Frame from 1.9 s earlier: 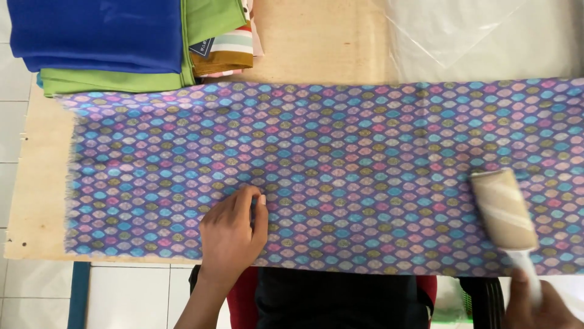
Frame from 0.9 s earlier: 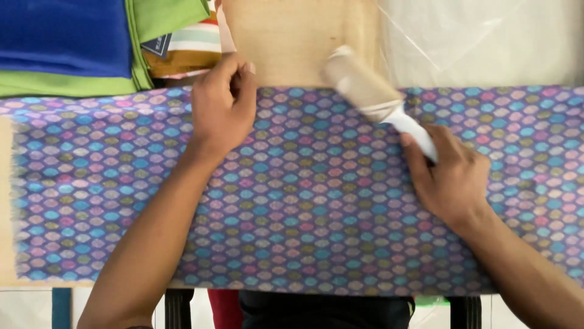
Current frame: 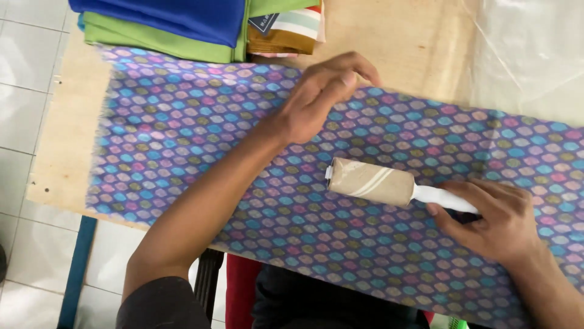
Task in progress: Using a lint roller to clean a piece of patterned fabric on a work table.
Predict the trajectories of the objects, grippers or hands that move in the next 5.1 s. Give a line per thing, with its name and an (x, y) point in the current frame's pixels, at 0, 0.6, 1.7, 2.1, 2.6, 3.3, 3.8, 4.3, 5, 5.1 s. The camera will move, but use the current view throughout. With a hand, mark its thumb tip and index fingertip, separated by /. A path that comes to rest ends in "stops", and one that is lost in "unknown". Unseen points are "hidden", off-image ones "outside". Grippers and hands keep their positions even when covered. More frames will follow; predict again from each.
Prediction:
lint roller with white handle: (383, 185) (380, 218) (405, 139) (402, 141) (428, 120) (571, 167) outside outside outside outside
left hand: (352, 77)/(378, 89) (401, 131)/(395, 63) (339, 62)/(354, 65) (339, 63)/(353, 67) (344, 63)/(358, 68) (360, 79)/(369, 82) (360, 79)/(367, 75) (357, 80)/(363, 76) (348, 79)/(357, 72) (348, 78)/(357, 72)
right hand: (431, 205)/(445, 190) (434, 228)/(443, 208) (453, 177)/(471, 168) (450, 180)/(469, 169) (468, 173)/(494, 159) (578, 235)/outside outside outside outside outside

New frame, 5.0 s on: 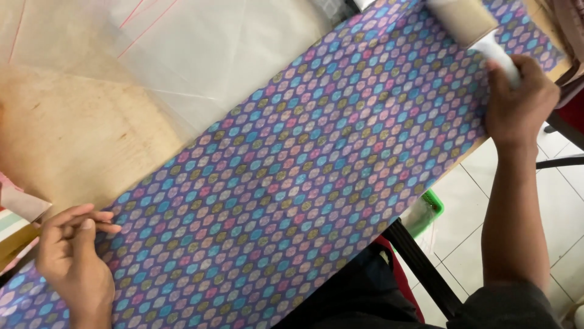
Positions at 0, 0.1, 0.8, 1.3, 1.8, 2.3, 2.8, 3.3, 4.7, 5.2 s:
lint roller with white handle: (469, 22) (494, 23) (439, 112) (520, 74) (542, 113) (499, 132) (482, 137) (435, 149) (335, 188) (264, 252)
left hand: (87, 220)/(87, 210) (87, 219)/(89, 209) (89, 222)/(87, 210) (89, 217)/(89, 210) (91, 212)/(93, 208) (92, 218)/(93, 207) (89, 214)/(92, 206) (90, 215)/(94, 206) (84, 226)/(92, 219) (72, 242)/(82, 235)
right hand: (491, 60)/(504, 62) (515, 65)/(517, 80) (517, 124)/(509, 164) outside/(534, 135) outside/(560, 159) (576, 143)/(543, 164) (567, 151)/(533, 171) (530, 154)/(506, 164) (366, 244)/(378, 243) (309, 296)/(320, 284)

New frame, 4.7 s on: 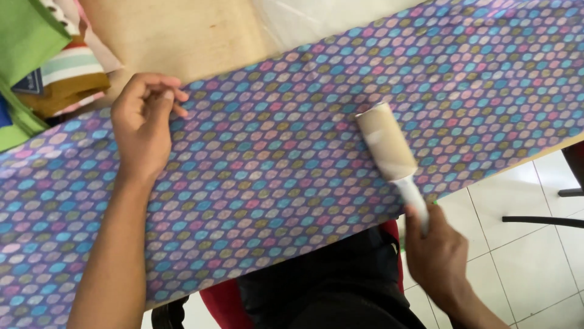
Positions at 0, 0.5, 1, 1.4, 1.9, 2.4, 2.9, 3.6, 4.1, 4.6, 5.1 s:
lint roller with white handle: (391, 153) (305, 191) (313, 170) (259, 199) (259, 128) (265, 201) (262, 195) (233, 162) (229, 180) (228, 192) (220, 174)
left hand: (168, 90)/(177, 87) (157, 97)/(168, 95) (148, 103)/(159, 99) (144, 101)/(157, 97) (133, 93)/(149, 91) (116, 86)/(132, 82) (113, 88)/(128, 82) (117, 87)/(132, 83) (127, 88)/(139, 85) (140, 86)/(149, 79) (139, 87)/(151, 77)
right hand: (409, 212)/(417, 217) (340, 243)/(354, 235) (336, 233)/(347, 232) (303, 247)/(317, 234) (302, 118)/(309, 111) (285, 153)/(304, 149) (300, 150)/(309, 145) (281, 166)/(283, 143) (272, 173)/(281, 160) (273, 176)/(283, 161) (274, 166)/(280, 151)

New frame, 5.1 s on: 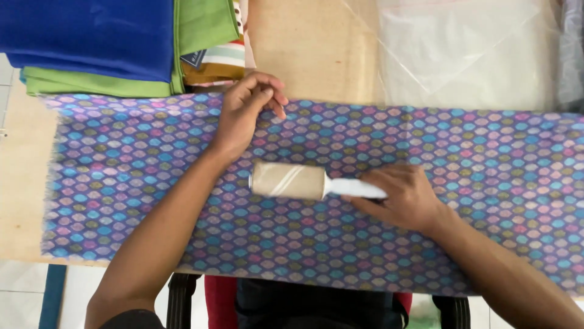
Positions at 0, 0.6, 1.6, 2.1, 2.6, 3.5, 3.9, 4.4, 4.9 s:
lint roller with white handle: (298, 183) (295, 194) (298, 187) (295, 200) (342, 118) (346, 102) (326, 129) (336, 111) (341, 109)
left hand: (270, 89)/(282, 84) (270, 89)/(282, 85) (271, 90)/(283, 88) (269, 89)/(281, 87) (250, 80)/(265, 65) (246, 84)/(264, 71) (246, 83)/(267, 74) stops
right hand: (347, 196)/(358, 186) (344, 204)/(357, 193) (345, 199)/(359, 191) (341, 204)/(357, 197) (375, 163)/(386, 162) (379, 147)/(386, 121) (368, 161)/(372, 137) (372, 151)/(379, 125) (379, 146)/(384, 126)

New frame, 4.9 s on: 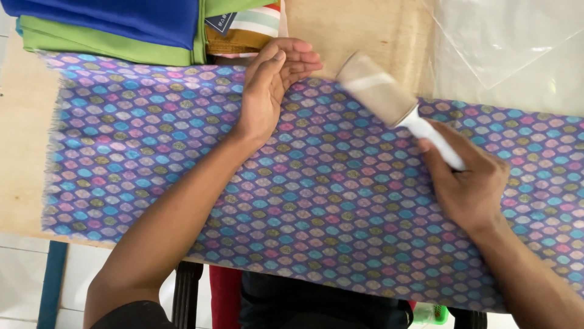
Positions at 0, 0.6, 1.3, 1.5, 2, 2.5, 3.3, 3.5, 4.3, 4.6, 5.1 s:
lint roller with white handle: (385, 97) (385, 95) (358, 120) (396, 93) (367, 135) (353, 185) (368, 137) (352, 170) (352, 167) (388, 121) (386, 130)
right hand: (425, 145)/(434, 122) (425, 151)/(429, 136) (413, 156)/(417, 138) (437, 144)/(439, 146) (425, 156)/(429, 164) (437, 158)/(439, 190) (459, 141)/(454, 181) (445, 145)/(446, 185) (452, 144)/(453, 187) (485, 137)/(471, 175) (487, 143)/(469, 176)

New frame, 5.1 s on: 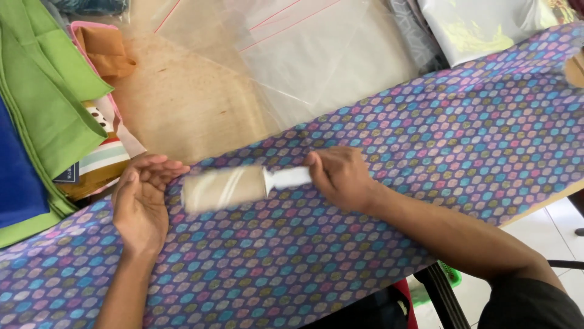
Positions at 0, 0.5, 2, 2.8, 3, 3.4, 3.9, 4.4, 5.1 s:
lint roller with white handle: (236, 186) (237, 194) (240, 201) (236, 179) (241, 212) (239, 219) (241, 214) (243, 208) (245, 156)
right hand: (308, 157)/(322, 181) (307, 160)/(317, 179) (304, 152)/(321, 180) (308, 151)/(322, 179) (301, 157)/(318, 183) (298, 161)/(317, 187) (298, 158)/(306, 184) (299, 157)/(302, 179) (317, 141)/(308, 163)

